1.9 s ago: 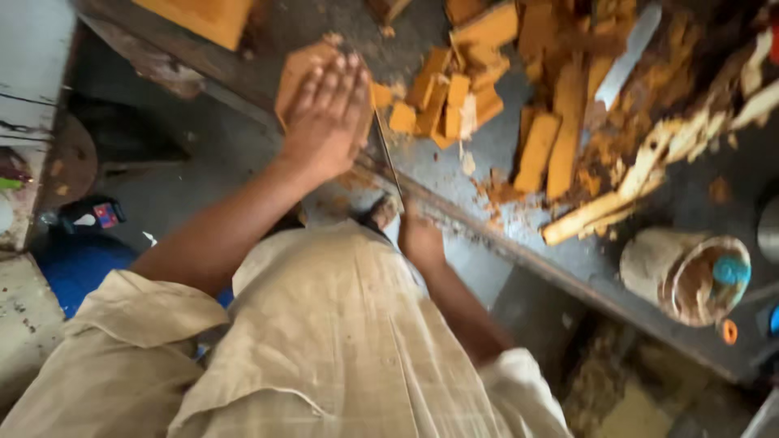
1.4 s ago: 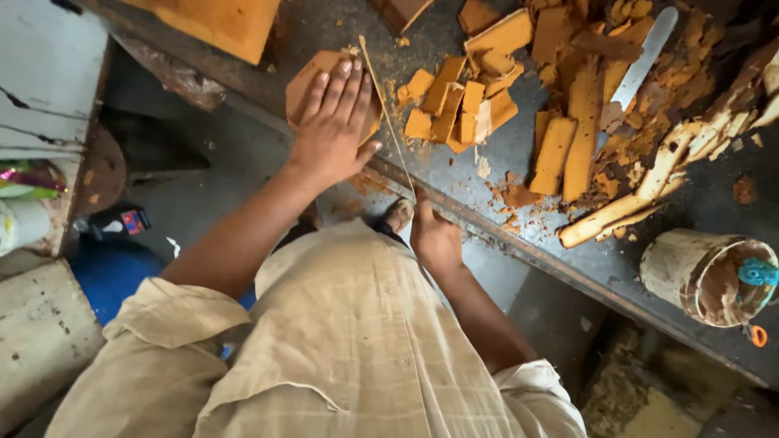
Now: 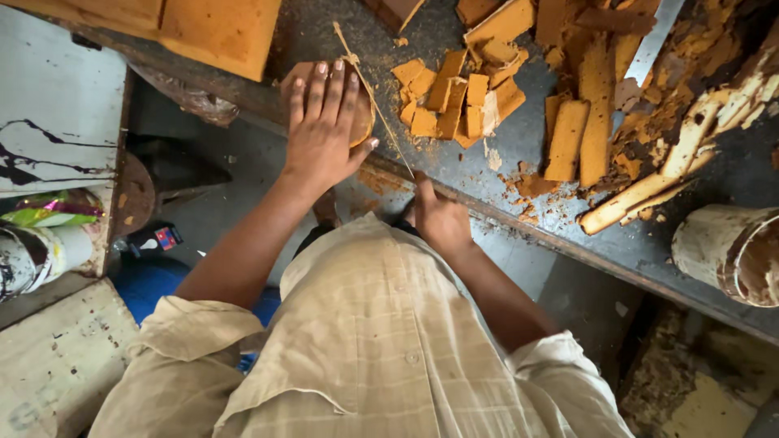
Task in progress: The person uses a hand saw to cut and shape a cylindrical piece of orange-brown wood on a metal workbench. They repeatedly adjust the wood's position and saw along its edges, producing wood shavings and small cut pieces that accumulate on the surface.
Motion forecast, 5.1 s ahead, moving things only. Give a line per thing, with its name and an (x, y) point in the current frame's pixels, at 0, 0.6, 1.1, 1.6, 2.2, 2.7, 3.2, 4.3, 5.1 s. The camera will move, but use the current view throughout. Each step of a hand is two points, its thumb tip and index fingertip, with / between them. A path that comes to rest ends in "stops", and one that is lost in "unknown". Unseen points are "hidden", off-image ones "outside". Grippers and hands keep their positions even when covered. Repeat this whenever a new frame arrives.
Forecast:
round orange-brown block: (329, 107) (329, 108) (329, 111) (346, 120) (345, 122) (343, 123) (342, 123) (352, 121) (349, 118)
long saw blade with wooden handle: (396, 144) (396, 143) (411, 166) (399, 138) (395, 146) (393, 160) (403, 169) (397, 131) (423, 170)
left hand: (371, 142)/(349, 76) (368, 140)/(347, 73) (337, 60)/(311, 65) (368, 89)/(336, 54) (360, 90)/(324, 53) (354, 89)/(319, 51) (352, 93)/(318, 52) (367, 91)/(346, 77) (382, 143)/(356, 84)
right hand: (415, 195)/(417, 167) (416, 180)/(408, 157) (434, 220)/(436, 203) (424, 200)/(425, 172) (423, 201)/(418, 176) (428, 221)/(424, 199) (420, 208)/(415, 177) (430, 193)/(427, 164) (450, 228)/(450, 209)

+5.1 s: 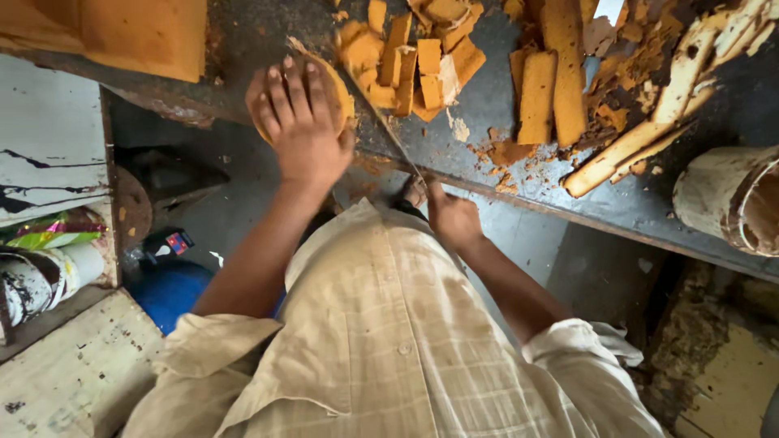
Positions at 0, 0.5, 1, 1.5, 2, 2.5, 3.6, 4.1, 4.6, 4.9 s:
round orange-brown block: (302, 103) (289, 105) (289, 102) (277, 93) (275, 91) (277, 93) (269, 96) (281, 101) stops
long saw blade with wooden handle: (399, 146) (370, 149) (360, 109) (376, 110) (341, 95) (352, 105) (356, 115) (386, 142) (350, 136) (348, 138)
left hand: (343, 125)/(302, 66) (339, 135)/(302, 75) (332, 142)/(305, 73) (297, 144)/(314, 80) (325, 137)/(293, 64) (319, 134)/(297, 65) (312, 109)/(280, 57) (290, 63)/(273, 49) (291, 68)/(265, 62) (287, 68)/(262, 63)
right hand: (435, 202)/(433, 183) (404, 176)/(389, 156) (393, 155)/(390, 136) (404, 163)/(402, 148) (374, 155)/(369, 133) (382, 159)/(381, 151) (378, 147)/(380, 135) (412, 189)/(416, 181) (391, 194)/(383, 171) (380, 187)/(379, 171)

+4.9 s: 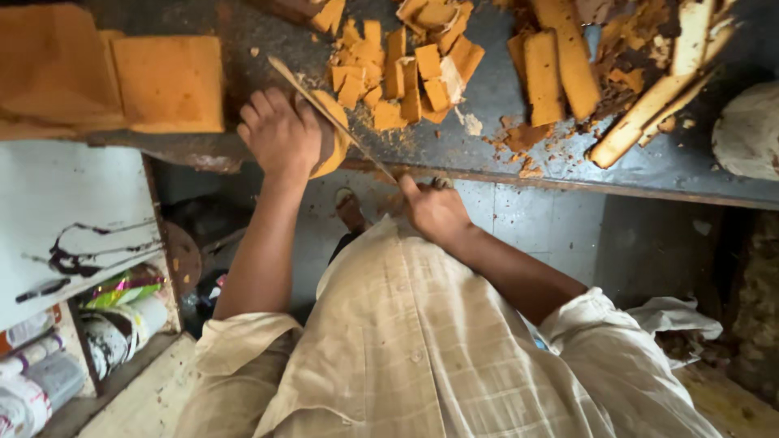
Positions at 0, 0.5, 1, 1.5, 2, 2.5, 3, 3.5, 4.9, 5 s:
round orange-brown block: (306, 134) (303, 132) (307, 130) (311, 130) (313, 132) (320, 134) (321, 129) (328, 121) (375, 122) (376, 125)
long saw blade with wooden handle: (368, 153) (332, 106) (383, 141) (373, 144) (369, 123) (390, 119) (368, 105) (408, 72) (453, 113) (434, 112)
left hand: (301, 100)/(279, 100) (304, 93)/(279, 99) (310, 91)/(285, 93) (320, 101)/(288, 89) (321, 97)/(295, 93) (344, 110)/(319, 86) (332, 95)/(311, 85) (294, 108)/(291, 89) (383, 108)/(341, 60) (400, 91)/(377, 60)
right hand: (406, 193)/(403, 179) (395, 168)/(386, 145) (413, 171)/(411, 158) (408, 170)/(399, 162) (403, 164)/(407, 158) (424, 173)/(424, 165) (400, 147)/(403, 137) (428, 140)/(433, 136) (461, 160)/(466, 149) (444, 171)/(447, 161)

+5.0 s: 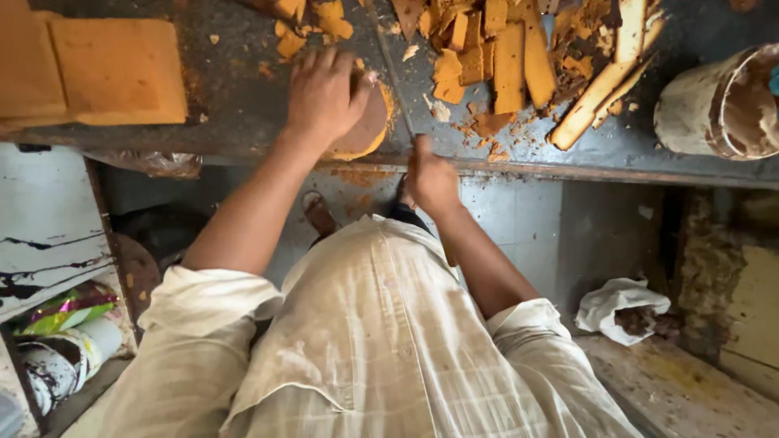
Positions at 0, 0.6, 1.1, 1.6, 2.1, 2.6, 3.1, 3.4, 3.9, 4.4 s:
round orange-brown block: (347, 114) (338, 121) (332, 123) (331, 128) (332, 128) (341, 107) (340, 116) (339, 118) (345, 119) (341, 127)
long saw blade with wooden handle: (402, 103) (391, 144) (399, 158) (404, 150) (374, 119) (387, 108) (394, 147) (389, 122) (405, 141) (409, 158)
left hand: (369, 80)/(345, 48) (359, 98)/(325, 61) (336, 89)/(296, 65) (314, 97)/(282, 93) (349, 192)/(358, 112) (368, 159)/(365, 92) (353, 101)/(338, 70) (360, 104)/(331, 68) (371, 100)/(333, 62) (361, 105)/(320, 73)
right hand: (415, 162)/(417, 152) (412, 190)/(414, 172) (418, 198)/(420, 183) (420, 192)/(421, 186) (405, 176)/(408, 172) (413, 173)/(416, 167) (413, 190)/(419, 182) (420, 186)/(424, 179) stops

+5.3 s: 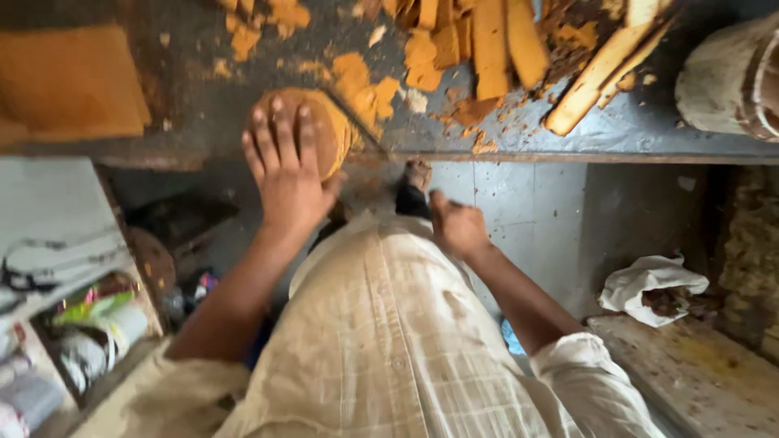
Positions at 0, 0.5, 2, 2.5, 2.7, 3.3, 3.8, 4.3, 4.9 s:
round orange-brown block: (301, 134) (286, 130) (298, 111) (288, 89) (286, 68) (278, 71) (273, 69) (284, 45) (274, 62)
long saw blade with wooden handle: (396, 164) (366, 147) outside outside outside outside outside outside (352, 79)
left hand: (338, 173)/(298, 106) (314, 172)/(308, 113) (303, 97)/(261, 62) (244, 75)/(220, 36) (283, 68)/(219, 32) (312, 109)/(222, 33) (315, 107)/(201, 45) (326, 71)/outside (325, 76)/(227, 24)
right hand: (426, 204)/(430, 194) (394, 186)/(392, 177) (344, 54)/(320, 41) (317, 77)/(309, 50) (322, 53)/(322, 7) (297, 119)/(296, 59) (394, 59)/outside (445, 78)/(443, 51) (406, 150)/(375, 113)

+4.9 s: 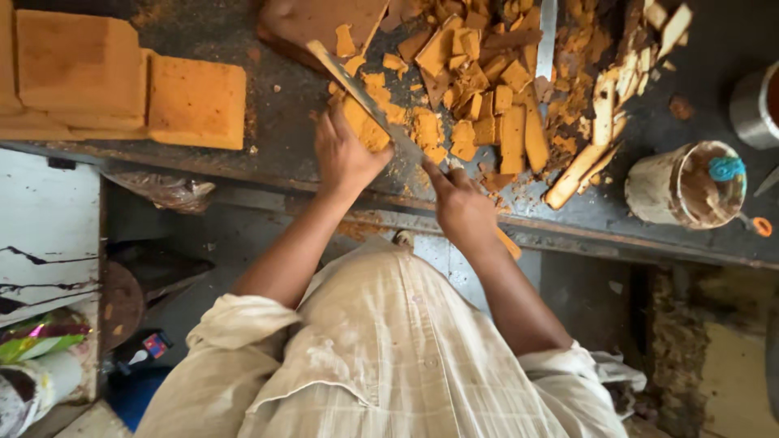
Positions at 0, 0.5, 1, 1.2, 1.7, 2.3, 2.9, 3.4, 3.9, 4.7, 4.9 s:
round orange-brown block: (360, 125) (359, 133) (363, 144) (363, 143) (358, 156) (337, 143) (335, 153) (337, 157) (333, 128) stops
long saw blade with wooden handle: (411, 148) (433, 174) (418, 157) (436, 188) (407, 149) (406, 175) (394, 164) (396, 165) (409, 136) (409, 171) (420, 191)
left hand: (392, 143)/(337, 93) (391, 154)/(325, 92) (390, 164)/(334, 96) (391, 161)/(328, 96) (380, 153)/(322, 79) (367, 150)/(301, 84) (366, 167)/(305, 95) (362, 173)/(307, 102) (361, 151)/(294, 98) (366, 140)/(295, 87) (361, 142)/(290, 87)
right hand: (455, 202)/(437, 171) (466, 209)/(442, 174) (457, 200)/(439, 173) (452, 208)/(435, 181) (446, 188)/(429, 163) (444, 213)/(417, 179) (443, 208)/(413, 175) (424, 195)/(406, 169) (448, 191)/(440, 163) (445, 213)/(431, 191) (436, 220)/(419, 191)

